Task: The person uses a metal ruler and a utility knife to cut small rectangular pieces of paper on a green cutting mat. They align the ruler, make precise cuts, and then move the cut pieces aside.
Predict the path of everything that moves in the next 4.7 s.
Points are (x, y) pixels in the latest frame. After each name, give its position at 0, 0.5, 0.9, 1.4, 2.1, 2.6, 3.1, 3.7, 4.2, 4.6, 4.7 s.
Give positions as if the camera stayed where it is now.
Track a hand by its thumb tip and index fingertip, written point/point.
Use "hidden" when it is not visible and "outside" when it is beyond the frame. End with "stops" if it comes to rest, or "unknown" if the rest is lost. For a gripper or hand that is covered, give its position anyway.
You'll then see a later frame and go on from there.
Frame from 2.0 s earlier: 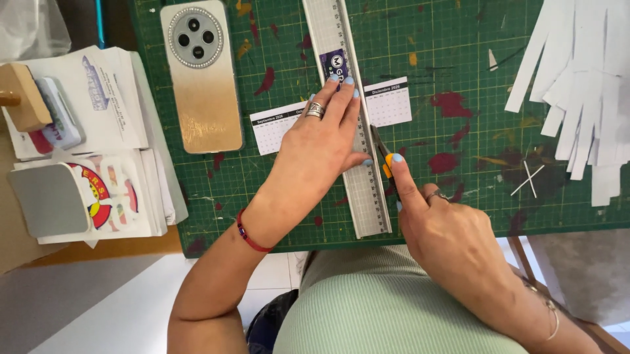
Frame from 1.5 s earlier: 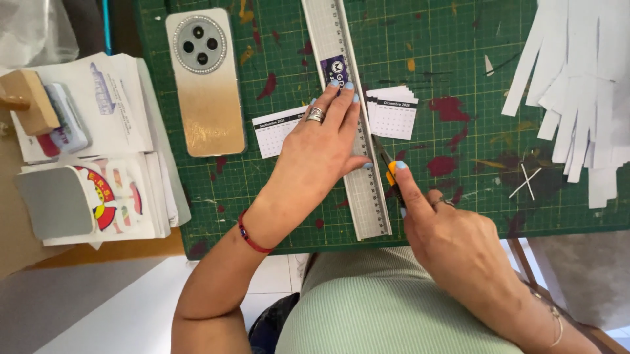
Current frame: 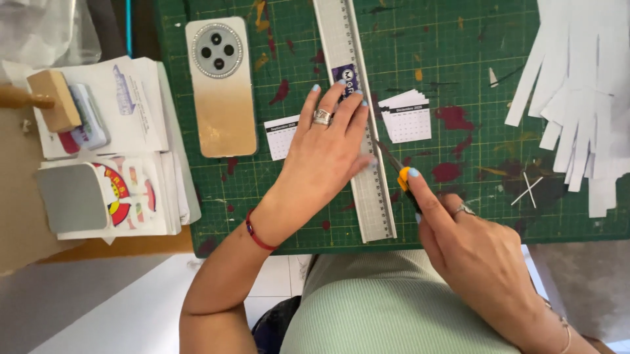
metal ruler with purple sticker: (355, 120) (354, 121) (354, 121) (354, 121) (364, 120) (365, 120) (334, 122) (324, 125) stops
black and yellow utility knife: (406, 180) (396, 183) (397, 181) (372, 181) (385, 181) (387, 180) (330, 196) (408, 102) (403, 106) (378, 120) (371, 109)
strip of printed calendar sheets: (282, 137) (282, 137) (282, 137) (289, 138) (301, 132) stops
left hand: (364, 148)/(361, 107) (281, 152)/(263, 93) (292, 157)/(286, 122) (289, 149)/(299, 134) (293, 143)/(294, 126) (291, 144)/(293, 126) stops
right hand: (429, 219)/(416, 175) (421, 222)/(406, 177) (418, 211)/(423, 181) (392, 202)/(411, 192) (404, 207)/(421, 194) (403, 208)/(423, 193) (358, 219)/(372, 197) (397, 146)/(388, 117) (390, 149)/(384, 127) (385, 153)/(388, 133) (386, 147)/(383, 130)

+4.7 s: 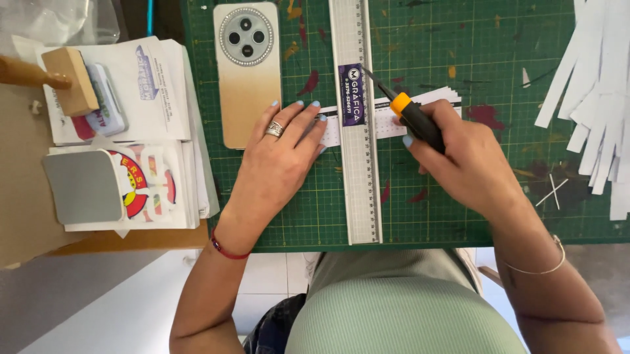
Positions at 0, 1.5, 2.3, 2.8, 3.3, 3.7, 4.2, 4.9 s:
left hand: (318, 140)/(321, 125) (341, 178)/(336, 141) (345, 184)/(334, 147) (346, 184)/(335, 147) (345, 184)/(335, 148) (344, 185)/(334, 148) (343, 185)/(334, 148) (340, 183)/(337, 127)

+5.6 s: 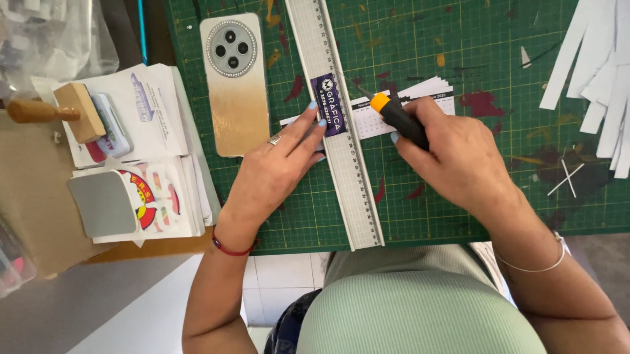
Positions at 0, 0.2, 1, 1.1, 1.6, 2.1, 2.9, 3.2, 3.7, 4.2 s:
left hand: (319, 149)/(322, 128) (319, 150)/(321, 125) (338, 159)/(320, 113) (337, 158)/(319, 113) (336, 158)/(319, 112) (335, 158)/(319, 112) (334, 158)/(323, 111) (333, 157)/(324, 112) (333, 157)/(324, 110) (333, 156)/(335, 125)

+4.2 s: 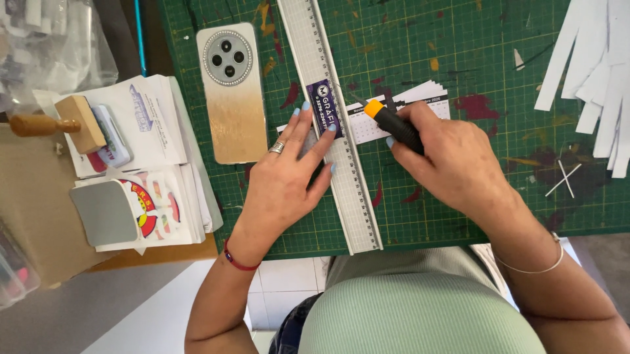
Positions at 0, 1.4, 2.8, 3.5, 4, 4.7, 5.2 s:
black and yellow utility knife: (376, 110) (367, 125) (369, 156) (378, 178) (379, 179) (384, 151) (481, 90)
left hand: (330, 161)/(331, 130) (350, 164)/(342, 119) stops
right hand: (397, 145)/(404, 124) (392, 166)/(381, 121) (394, 203)/(379, 158) (406, 225)/(388, 181) (410, 230)/(390, 185) (411, 200)/(405, 150) (531, 124)/(520, 86)

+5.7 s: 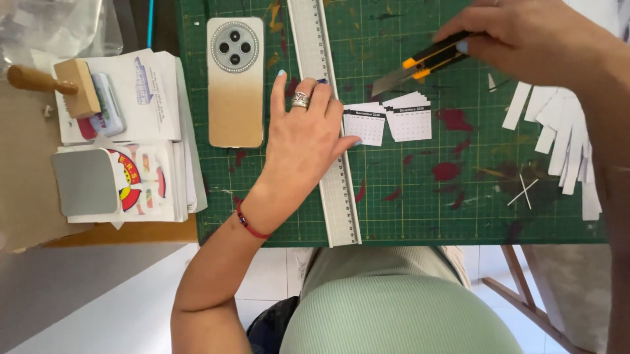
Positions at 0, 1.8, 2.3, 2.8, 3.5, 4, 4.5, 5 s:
metal ruler with purple sticker: (325, 128) (321, 129) (321, 129) (322, 131) (324, 134) (304, 141) (295, 142) (295, 142)
black and yellow utility knife: (421, 66) hidden (508, 114) (349, 198) (340, 198) (310, 211) (336, 176) (373, 133)
strip of printed calendar sheets: (286, 125) (286, 125) (290, 128) (294, 131) (295, 133) (304, 130) stops
small stack of November calendar pieces: (364, 126) (412, 130) (394, 111) stops
left hand: (356, 138)/(326, 109) (400, 121)/(400, 110) (345, 106)/(360, 70) (264, 139)/(266, 139) (258, 148)/(269, 143) stops

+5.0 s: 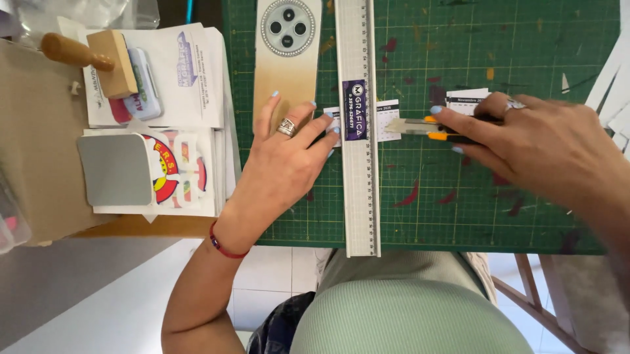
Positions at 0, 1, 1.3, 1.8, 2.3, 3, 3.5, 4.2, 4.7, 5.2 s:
metal ruler with purple sticker: (358, 135) (356, 134) (357, 135) (351, 139) (344, 141) (348, 145) (348, 143) stops
left hand: (318, 138)/(331, 133) (337, 225)/(379, 181) (341, 225)/(374, 185) (338, 230)/(372, 189) (333, 232)/(364, 189) (338, 237)/(372, 193) (337, 235)/(371, 192) (338, 233)/(372, 188) stops
right hand: (465, 146)/(441, 109) (463, 134)/(426, 98) (466, 136)/(428, 100) (478, 139)/(433, 98) (476, 139)/(431, 98) (474, 138)/(432, 99) (475, 139)/(431, 99) stops

